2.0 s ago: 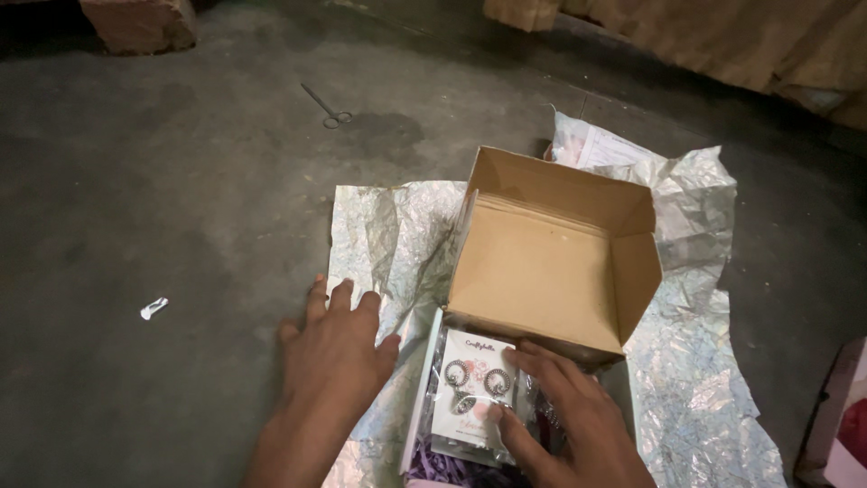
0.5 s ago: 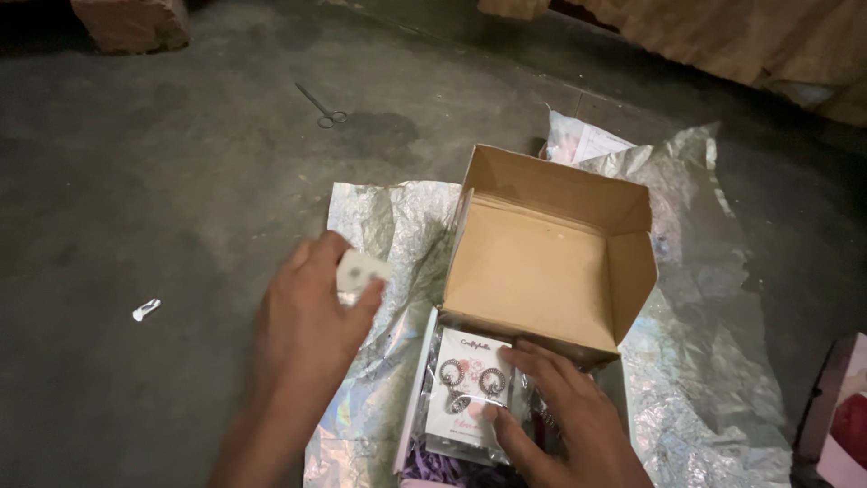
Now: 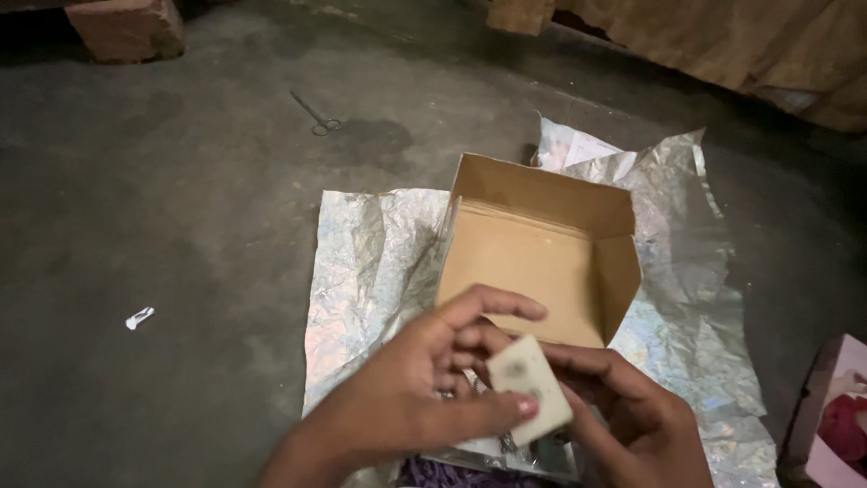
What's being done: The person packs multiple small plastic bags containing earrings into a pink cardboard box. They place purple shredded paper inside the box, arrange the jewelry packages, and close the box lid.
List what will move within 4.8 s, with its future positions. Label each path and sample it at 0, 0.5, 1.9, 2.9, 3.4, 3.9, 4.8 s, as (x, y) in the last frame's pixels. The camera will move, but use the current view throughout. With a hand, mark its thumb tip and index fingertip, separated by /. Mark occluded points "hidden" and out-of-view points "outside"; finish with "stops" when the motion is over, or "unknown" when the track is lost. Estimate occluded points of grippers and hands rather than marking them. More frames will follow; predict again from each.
small white card with silver earrings: (528, 389) (549, 388) (516, 406) (529, 362) (534, 368) (526, 362) (536, 369)
left hand: (527, 416)/(540, 324) (536, 379)/(557, 326) (512, 366)/(532, 341) (520, 368)/(529, 361) (521, 374)/(533, 355) (511, 371)/(518, 354) (526, 381)/(527, 370)
right hand: (561, 395)/(553, 359) (554, 403)/(557, 335) (552, 404)/(551, 385) (565, 374)/(563, 361) (556, 384)/(548, 352) (545, 386)/(536, 360) (556, 389)/(549, 373)

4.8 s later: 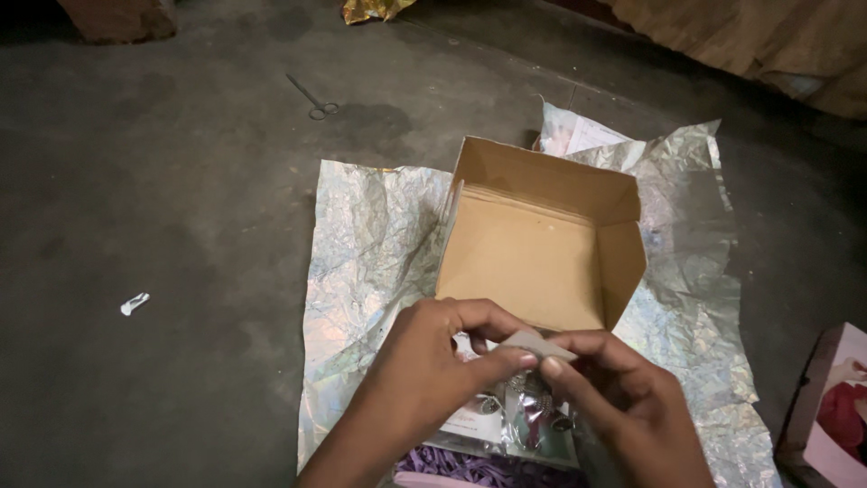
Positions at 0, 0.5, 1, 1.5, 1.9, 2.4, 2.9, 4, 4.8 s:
small white card with silver earrings: (534, 351) (563, 380) (549, 379) (555, 371) (557, 371) (553, 374) (567, 368) (564, 406) (578, 436)
left hand: (523, 362)/(525, 352) (540, 365)/(543, 348) (530, 367)/(526, 351) (511, 381)/(521, 363) (509, 379)/(523, 358) (517, 390)/(524, 373) (546, 405)/(546, 386) (546, 398)/(540, 380) (421, 239)/(404, 225)
right hand: (553, 372)/(547, 356) (598, 370)/(592, 352) (575, 380)/(580, 361) (576, 363)/(582, 345) (572, 356)/(578, 331) (574, 370)/(566, 333) (575, 418)/(573, 379) (585, 416)/(584, 388) (661, 292)/(620, 267)

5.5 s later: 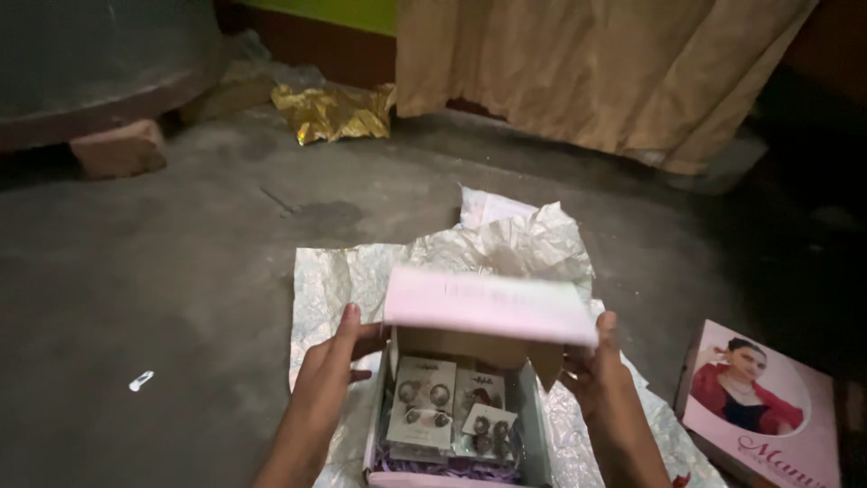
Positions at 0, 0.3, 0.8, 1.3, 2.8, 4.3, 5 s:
pink Craftybella cardboard box: (467, 373) (476, 413) (480, 442) (480, 460) (473, 439) (484, 470) (462, 392)
left hand: (348, 309)/(389, 331) (370, 331)/(396, 356) (417, 424)/(394, 383) (425, 465)/(384, 412) (415, 466)/(376, 434) outside (384, 420)/(363, 347)
right hand: (613, 314)/(554, 323) (607, 339)/(547, 367) (567, 417)/(556, 393) (560, 442)/(555, 405) (536, 487)/(572, 453) (574, 476)/(588, 478) (556, 438)/(564, 400)

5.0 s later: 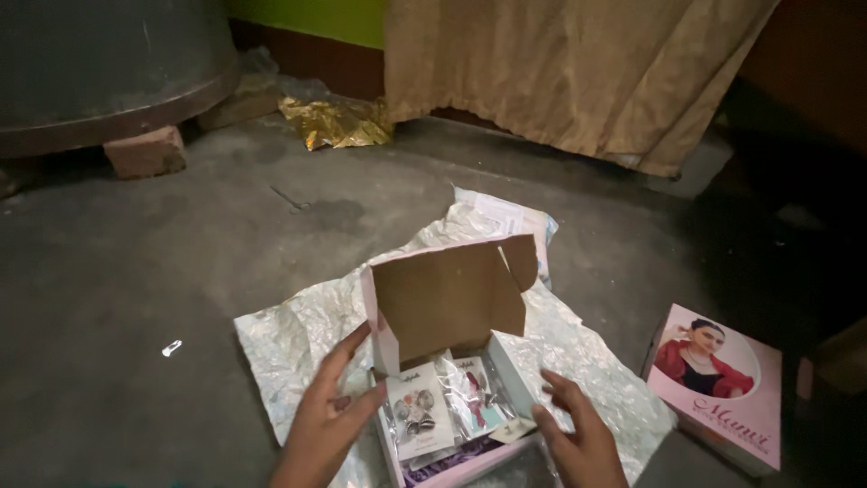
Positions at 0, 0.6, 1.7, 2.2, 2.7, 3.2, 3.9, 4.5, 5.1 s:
small white card with silver earrings: (512, 431) (512, 431) (512, 431) (512, 431) hidden hidden hidden hidden (472, 388)
pink Craftybella cardboard box: (451, 366) (454, 349) stops
left hand: (384, 389)/(364, 329) (406, 374)/(397, 308) (457, 419)/(447, 365) (455, 411)/(447, 368) (439, 422)/(440, 370) (458, 415)/(451, 366) (461, 415)/(452, 366) (456, 412)/(447, 362) (458, 408)/(451, 361)
right hand: (535, 408)/(542, 377) (499, 432)/(507, 417) (464, 428)/(465, 357) (533, 465)/(511, 416) (523, 466)/(507, 453) (525, 452)/(514, 446) (500, 451)/(478, 444) (488, 437)/(489, 441) (486, 373)/(484, 379)

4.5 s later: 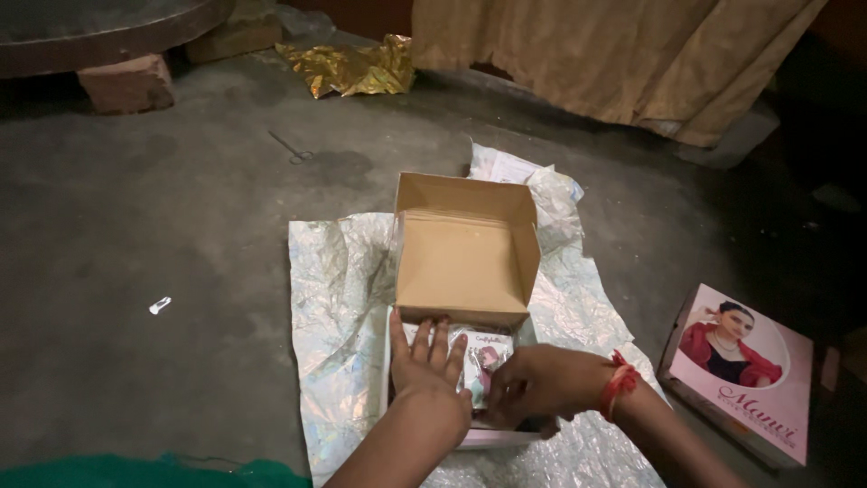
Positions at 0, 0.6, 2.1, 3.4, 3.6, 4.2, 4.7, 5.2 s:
small white card with silver earrings: hidden (488, 370) (479, 337) (493, 342) (488, 333) (500, 331) stops
left hand: (465, 391)/(457, 337) (467, 387)/(461, 335) (471, 395)/(457, 341) (474, 382)/(469, 322) (474, 382)/(464, 341) (475, 380)/(475, 335) stops
right hand: (501, 422)/(501, 424) (502, 352)/(497, 358) (503, 364)/(489, 332) (491, 372)/(489, 328) (491, 371)/(489, 336) (492, 361)/(496, 344) (497, 366)/(501, 350) (499, 366)/(498, 344)

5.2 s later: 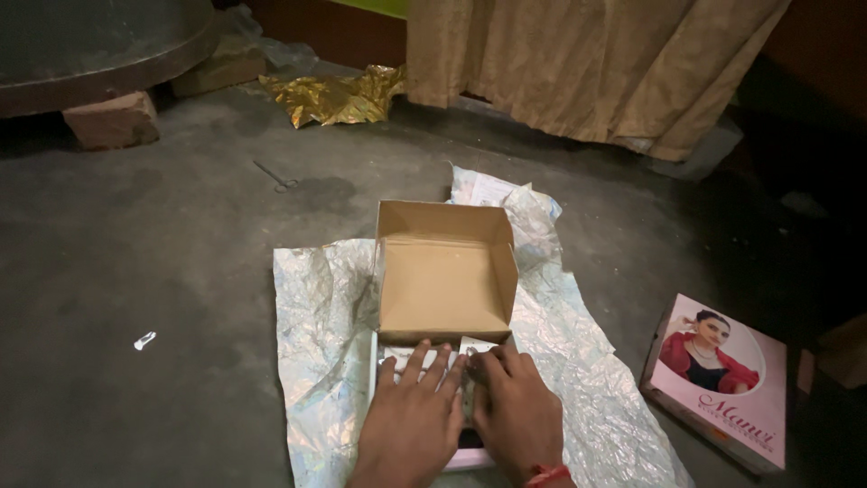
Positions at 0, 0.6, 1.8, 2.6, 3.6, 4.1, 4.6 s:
pink Craftybella cardboard box: (443, 336) (443, 336) (460, 344) (463, 341) (466, 345) (466, 351) (466, 360)
left hand: (458, 400)/(457, 356) (382, 324)/(351, 288) (358, 308)/(389, 304) (355, 319)/(395, 321) (368, 304)/(377, 273) (360, 303)/(378, 296) (365, 305)/(388, 306)
right hand: (480, 387)/(479, 365) (532, 332)/(530, 307) (558, 319)/(534, 311) (561, 324)/(537, 303) (577, 320)/(541, 309) (584, 323)/(548, 318) (606, 323)/(550, 327)

